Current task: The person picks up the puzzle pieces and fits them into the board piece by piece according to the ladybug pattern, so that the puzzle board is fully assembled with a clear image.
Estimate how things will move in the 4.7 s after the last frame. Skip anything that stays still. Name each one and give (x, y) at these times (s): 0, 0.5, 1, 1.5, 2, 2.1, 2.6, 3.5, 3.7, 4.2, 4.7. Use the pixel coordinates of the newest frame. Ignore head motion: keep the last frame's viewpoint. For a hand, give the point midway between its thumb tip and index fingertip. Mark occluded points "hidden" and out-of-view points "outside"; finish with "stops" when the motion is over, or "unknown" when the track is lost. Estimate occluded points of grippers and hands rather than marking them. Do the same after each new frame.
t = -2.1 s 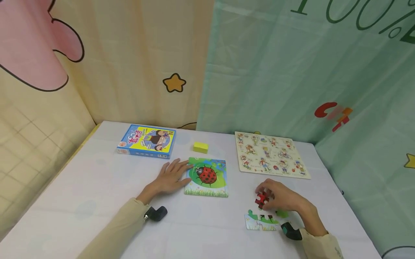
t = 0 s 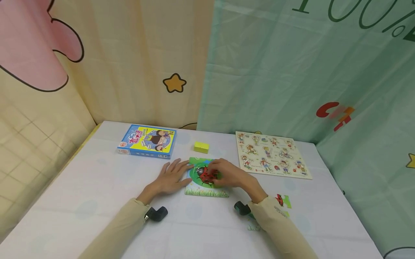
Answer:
right hand: (209, 180) (205, 179) (204, 179) (205, 179) (207, 182) (207, 182) (217, 178) (268, 196) (276, 197) (284, 200) (283, 200)

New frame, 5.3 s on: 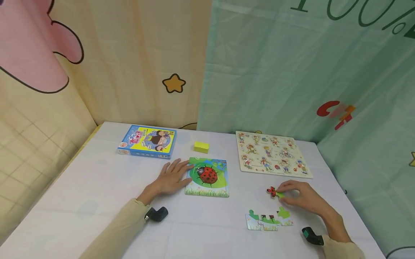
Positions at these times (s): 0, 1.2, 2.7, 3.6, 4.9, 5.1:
red and green puzzle piece: (275, 193) (226, 178) (220, 176) stops
right hand: (278, 198) (229, 183) (219, 181) (225, 179) (249, 223) (249, 225)

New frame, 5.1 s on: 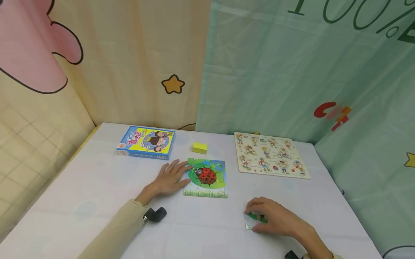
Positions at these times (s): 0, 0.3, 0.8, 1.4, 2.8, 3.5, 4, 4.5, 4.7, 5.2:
green and pale blue corner puzzle piece: (252, 221) (250, 219) (234, 205) (208, 189) (191, 188) stops
right hand: (248, 225) (246, 223) (231, 209) (205, 192) (190, 188) (189, 189) (190, 188) (203, 193) (217, 198) (246, 214)

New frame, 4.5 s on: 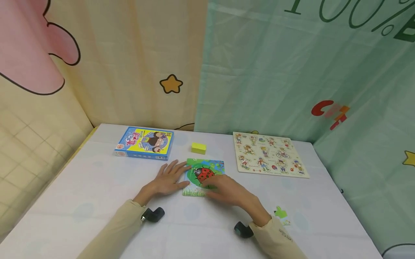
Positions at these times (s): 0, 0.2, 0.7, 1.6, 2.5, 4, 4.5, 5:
puzzle piece with ladybug legs and grass: (266, 221) (266, 221) (266, 220) (266, 220) (254, 210) (208, 187) (206, 187) (205, 187)
right hand: (202, 193) (216, 198) (246, 214) (261, 222) (251, 214) (206, 190) (203, 191) (202, 192)

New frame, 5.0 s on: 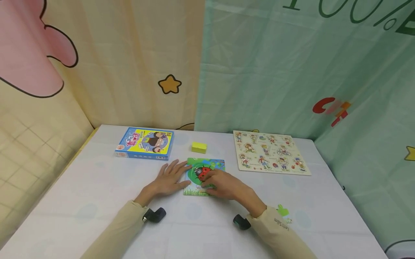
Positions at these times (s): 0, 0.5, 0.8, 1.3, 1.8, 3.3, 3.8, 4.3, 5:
right hand: (202, 192) (202, 192) (202, 192) (203, 192) (209, 189) (279, 215) (280, 217) (281, 218) (278, 217)

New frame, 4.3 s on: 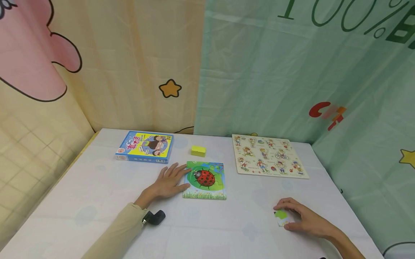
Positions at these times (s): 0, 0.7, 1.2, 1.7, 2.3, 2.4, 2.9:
lime green and white corner puzzle piece: (282, 217) (280, 217) (254, 203) (224, 190) (218, 191) (218, 191) hidden
right hand: (279, 219) (276, 219) (251, 205) (221, 192) (214, 192) (214, 192) unknown

